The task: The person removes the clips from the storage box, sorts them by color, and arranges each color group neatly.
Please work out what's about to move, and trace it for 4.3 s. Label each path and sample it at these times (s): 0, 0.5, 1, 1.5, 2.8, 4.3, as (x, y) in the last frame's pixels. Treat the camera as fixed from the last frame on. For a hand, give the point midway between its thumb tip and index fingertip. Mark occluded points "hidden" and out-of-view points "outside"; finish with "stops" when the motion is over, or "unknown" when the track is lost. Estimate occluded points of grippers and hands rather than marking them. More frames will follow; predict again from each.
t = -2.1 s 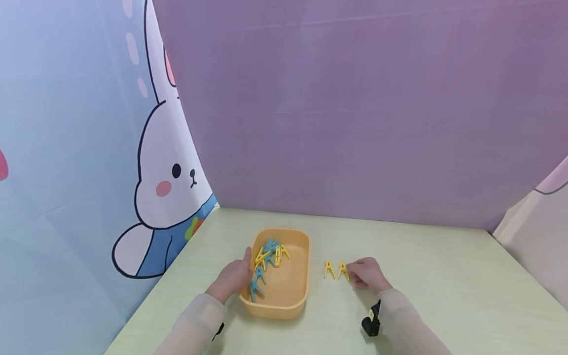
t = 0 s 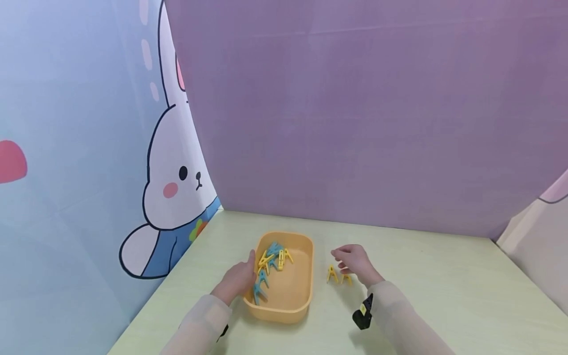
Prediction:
right hand: (331, 254) (323, 251) (314, 248) (304, 243) (287, 240) (283, 250)

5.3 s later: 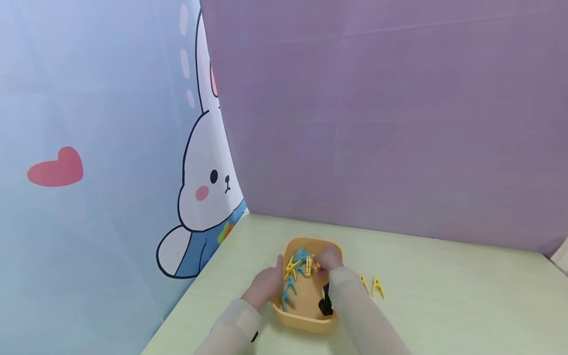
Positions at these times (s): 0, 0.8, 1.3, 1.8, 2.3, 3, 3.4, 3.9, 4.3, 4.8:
yellow clip: (316, 264) (313, 266) (307, 266) (303, 266) (300, 264) (301, 259) (300, 253) (301, 248) (305, 246) (306, 246)
right hand: (315, 261) (311, 264) (308, 264) (304, 270) (301, 269) (303, 260) (301, 255) (303, 251) (306, 250) (307, 249)

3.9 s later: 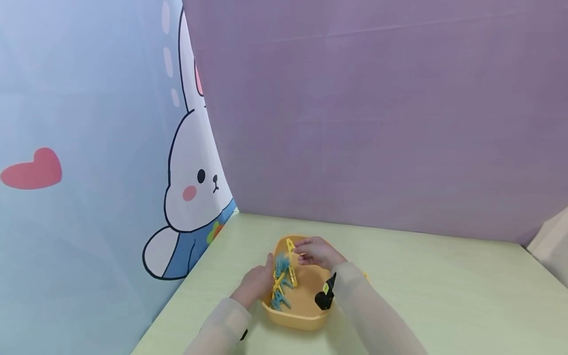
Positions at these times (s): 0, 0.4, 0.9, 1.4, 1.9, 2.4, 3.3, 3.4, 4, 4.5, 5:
yellow clip: (290, 246) (294, 243) (295, 243) (301, 244) (313, 244) (325, 244) (354, 243) (356, 244) (365, 247) (374, 256) (379, 268)
right hand: (292, 249) (295, 247) (296, 246) (302, 248) (314, 247) (325, 248) (354, 248) (356, 248) (366, 252) (374, 260) (378, 272)

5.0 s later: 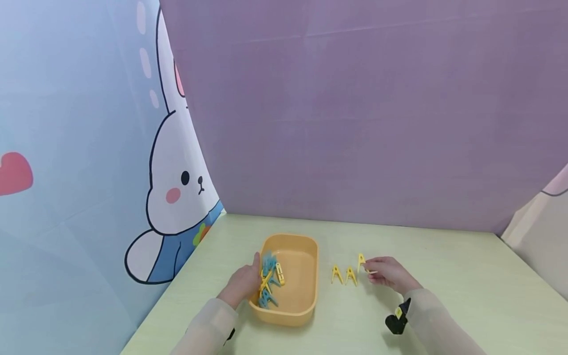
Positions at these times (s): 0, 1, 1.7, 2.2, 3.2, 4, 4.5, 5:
yellow clip: (362, 262) (365, 274) (364, 275) (363, 275) (363, 275) (363, 275) (363, 275) hidden
right hand: (362, 266) (366, 277) (368, 276) (363, 266) (342, 249) (329, 241) (324, 239) (316, 239)

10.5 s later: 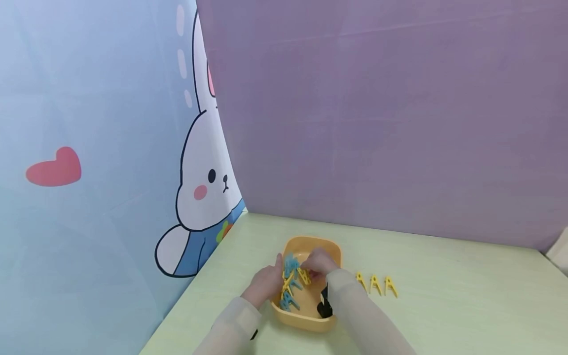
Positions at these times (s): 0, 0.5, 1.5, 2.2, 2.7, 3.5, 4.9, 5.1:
yellow clip: (304, 275) (301, 268) (314, 260) (335, 254) (350, 254) (369, 257) (387, 264) (391, 266)
right hand: (306, 268) (298, 262) (311, 251) (334, 248) (350, 247) (370, 252) (391, 258) (393, 260)

